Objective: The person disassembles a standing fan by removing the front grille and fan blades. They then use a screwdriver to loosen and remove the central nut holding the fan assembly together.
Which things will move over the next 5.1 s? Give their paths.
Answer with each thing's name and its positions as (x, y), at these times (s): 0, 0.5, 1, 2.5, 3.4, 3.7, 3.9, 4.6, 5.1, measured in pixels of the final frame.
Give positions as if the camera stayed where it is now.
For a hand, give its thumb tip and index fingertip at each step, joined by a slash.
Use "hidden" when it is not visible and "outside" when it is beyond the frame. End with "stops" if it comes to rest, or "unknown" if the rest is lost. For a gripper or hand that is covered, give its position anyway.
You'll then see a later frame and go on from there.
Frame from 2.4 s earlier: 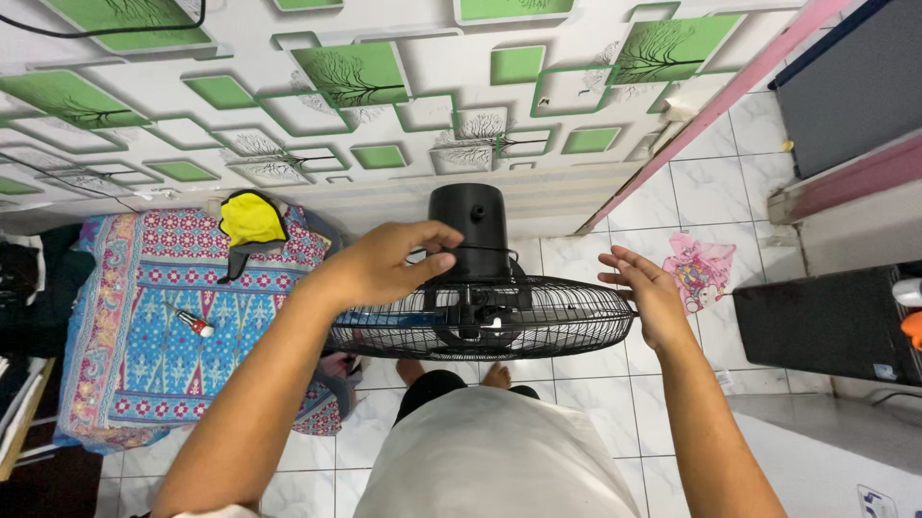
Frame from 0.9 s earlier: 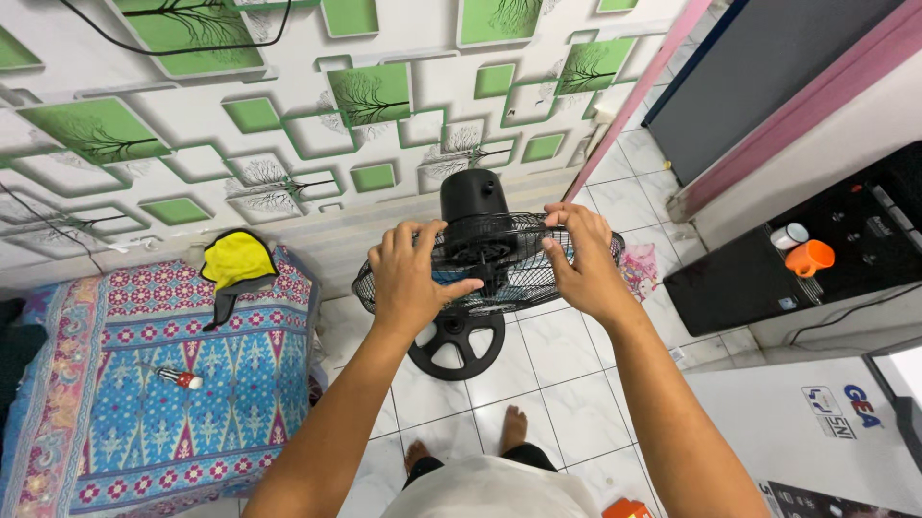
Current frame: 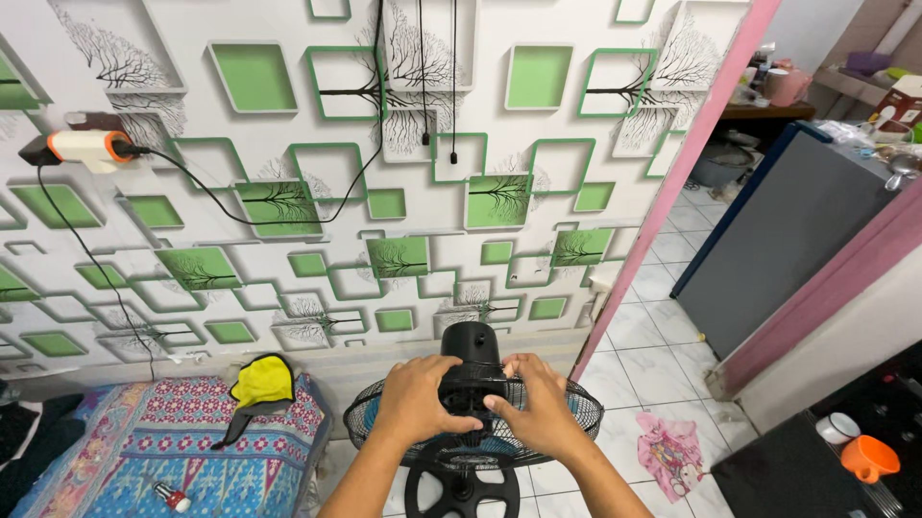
black standing fan: (471, 368) (476, 373) (473, 370) (502, 354) (515, 356) (514, 353) (514, 353) (518, 351) (508, 356)
left hand: (476, 429)/(457, 366) (481, 435)/(462, 374) (480, 432)/(459, 370) (533, 417)/(517, 359) (537, 416)/(507, 362) (536, 418)/(506, 363) (535, 416)/(509, 364) (539, 419)/(516, 364) (533, 420)/(508, 369)
right hand: (490, 402)/(508, 376) (492, 405)/(508, 376) (495, 394)/(516, 371) (600, 428)/(609, 403) (597, 428)/(609, 418) (621, 413)/(600, 418) (590, 455)/(572, 448) (568, 439)/(553, 448) (585, 442)/(579, 446)

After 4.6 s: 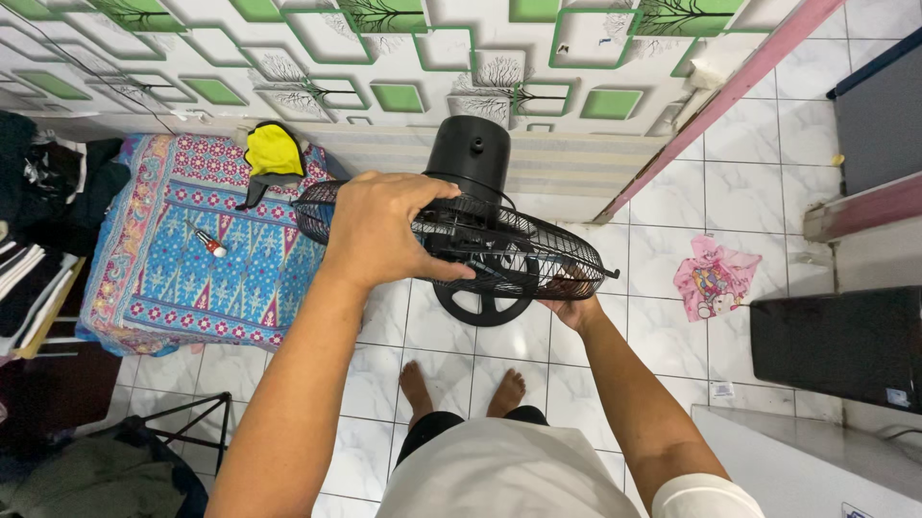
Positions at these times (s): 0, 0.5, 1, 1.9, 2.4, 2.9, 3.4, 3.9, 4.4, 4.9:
round black wire front grille: (447, 265) (447, 265) (447, 265) (445, 267) (447, 269) (446, 271) (449, 272) (449, 273) (450, 274) (488, 282)
left hand: (465, 269)/(451, 194) (459, 269)/(440, 198) (470, 280)/(453, 203) (304, 238)/(295, 199) (315, 244)/(302, 208) (311, 230)/(301, 208) (320, 255)/(314, 203) (320, 253)/(310, 212) (303, 205)/(315, 205) (354, 225)/(373, 229)
right hand: (561, 262)/(542, 267) (581, 267)/(574, 269) (454, 307)/(486, 210) (427, 279)/(452, 205) (426, 275)/(449, 204) (425, 274)/(448, 203) (421, 280)/(444, 205) (425, 279)/(446, 207) (425, 280)/(448, 205) (432, 279)/(456, 207)

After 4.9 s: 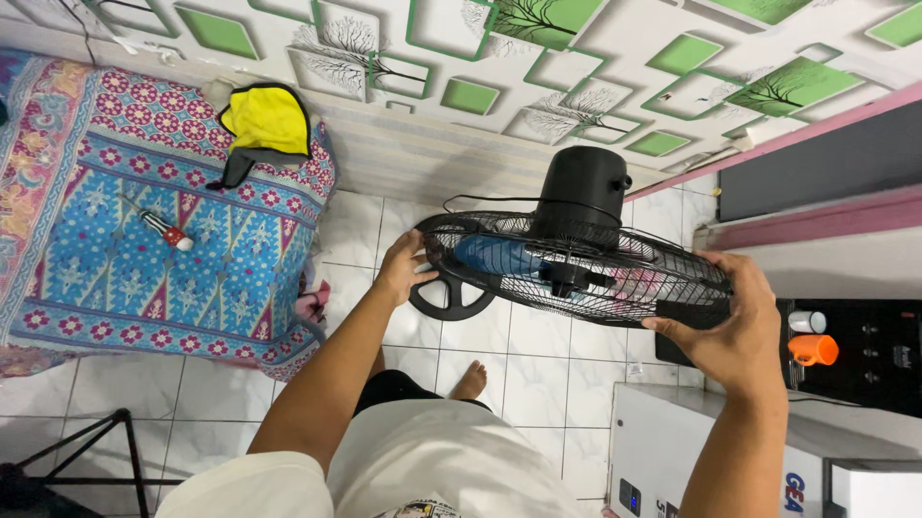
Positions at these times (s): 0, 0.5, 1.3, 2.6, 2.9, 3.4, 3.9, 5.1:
round black wire front grille: (563, 298) (563, 299) (564, 299) (562, 300) (562, 299) (556, 297) (558, 302) (545, 317)
black standing fan: (579, 206) (580, 206) (583, 209) (561, 194) stops
left hand: (416, 230)/(428, 234) (419, 236)/(430, 238) (411, 230)/(422, 233) (405, 232)/(430, 224) (411, 238)/(434, 230) (408, 235)/(429, 231) (412, 231)/(420, 234) (405, 249)/(422, 251)
right hand: (646, 322)/(700, 260) (646, 321)/(702, 255) (642, 323)/(720, 255) (729, 313)/(696, 297) (717, 314)/(691, 300) (710, 315)/(685, 307) (722, 314)/(681, 309) (689, 320)/(665, 322)

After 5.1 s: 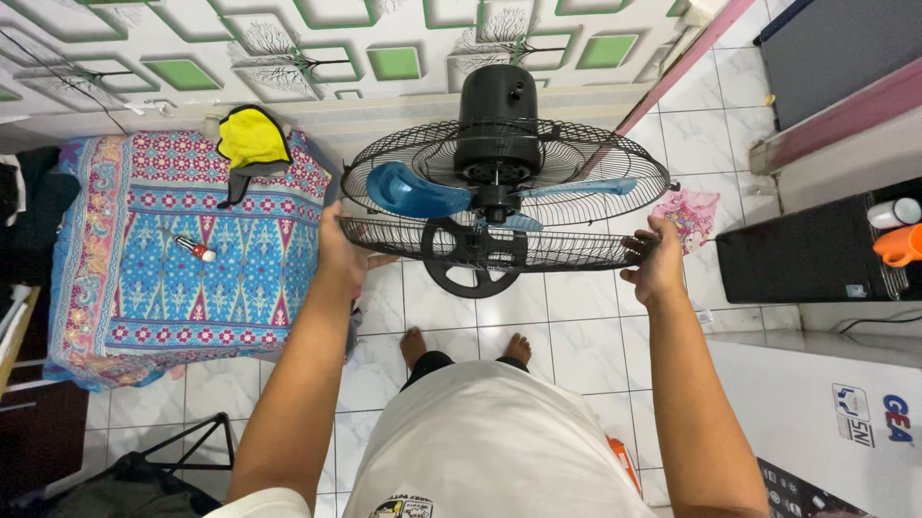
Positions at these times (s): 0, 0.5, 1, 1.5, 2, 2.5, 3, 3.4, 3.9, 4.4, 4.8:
round black wire front grille: (493, 248) (481, 244) (511, 277) (469, 330) (396, 377) (261, 388) (173, 359) (113, 306) (81, 293) (99, 286) (119, 260)
red and white handled screwdriver: (194, 248) (194, 248) (194, 248) (194, 248) (194, 248) (194, 248) (194, 248) (194, 248) (194, 248) (257, 263) (284, 274)
left hand: (336, 206)/(363, 209) (320, 214)/(343, 222) (354, 234)/(380, 224) (334, 349)/(360, 334) (272, 483)/(261, 458) outside/(141, 505) (40, 510)/(61, 490) (45, 450)/(61, 434) (93, 415)/(106, 411) (104, 403)/(118, 403) (118, 366)/(128, 365)
right hand: (654, 220)/(636, 231) (642, 199)/(635, 208) (669, 252)/(652, 250) (604, 285)/(583, 271) (492, 289)/(479, 285) (334, 294)/(327, 283) (241, 263)/(236, 242) (246, 226)/(244, 228) (204, 244)/(200, 237) (248, 271)/(251, 267) (272, 281)/(286, 283)

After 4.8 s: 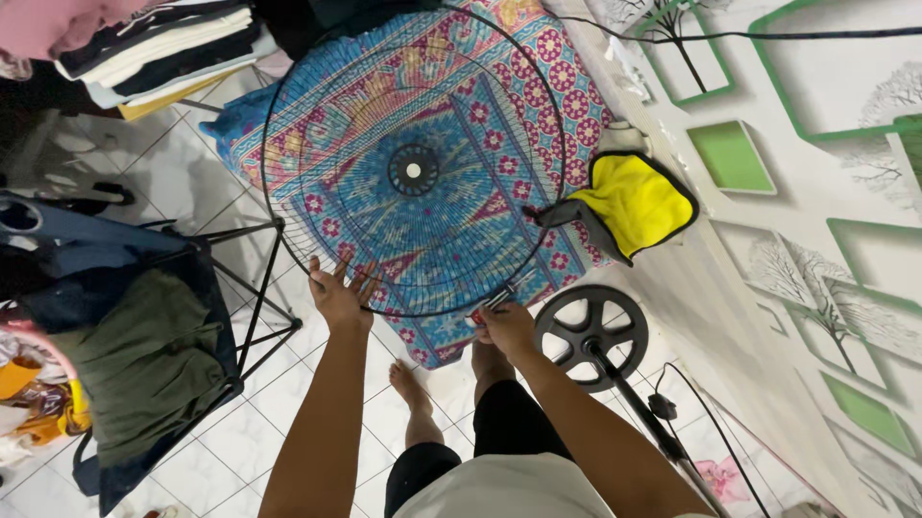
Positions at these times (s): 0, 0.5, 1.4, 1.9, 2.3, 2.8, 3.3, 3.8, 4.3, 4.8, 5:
round black wire front grille: (413, 170) (412, 155) stops
left hand: (312, 270)/(313, 257) (354, 256)/(364, 261) (424, 352)/(426, 344) (487, 446)/(490, 431) outside outside outside outside outside outside outside
right hand: (483, 305)/(487, 314) (476, 305)/(488, 308) (488, 405)/(497, 390) outside/(553, 516) outside outside outside outside outside outside outside

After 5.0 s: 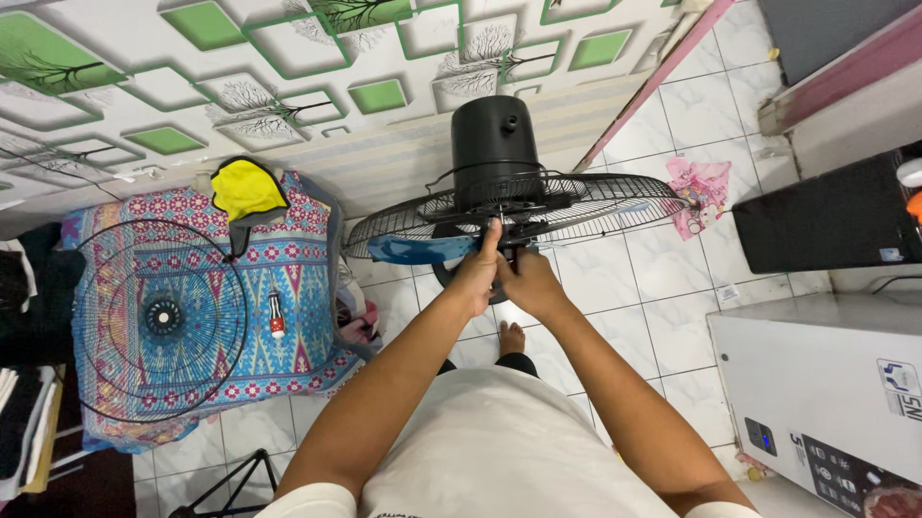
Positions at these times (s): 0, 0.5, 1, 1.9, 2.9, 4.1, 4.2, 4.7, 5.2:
left hand: (494, 221)/(509, 256) (486, 265)/(480, 272) (522, 305)/(508, 278) (500, 222)/(504, 249) (484, 222)/(530, 249) (485, 223)/(520, 245) (487, 223)/(517, 241) (506, 223)/(513, 246) (496, 229)/(510, 259)
right hand: (495, 254)/(510, 267) (497, 252)/(524, 261) (496, 255)/(528, 260) (499, 246)/(509, 257) (530, 245)/(518, 267) (511, 240)/(499, 261) (511, 238)/(499, 262) (526, 242)/(498, 256) (529, 239)/(503, 255)

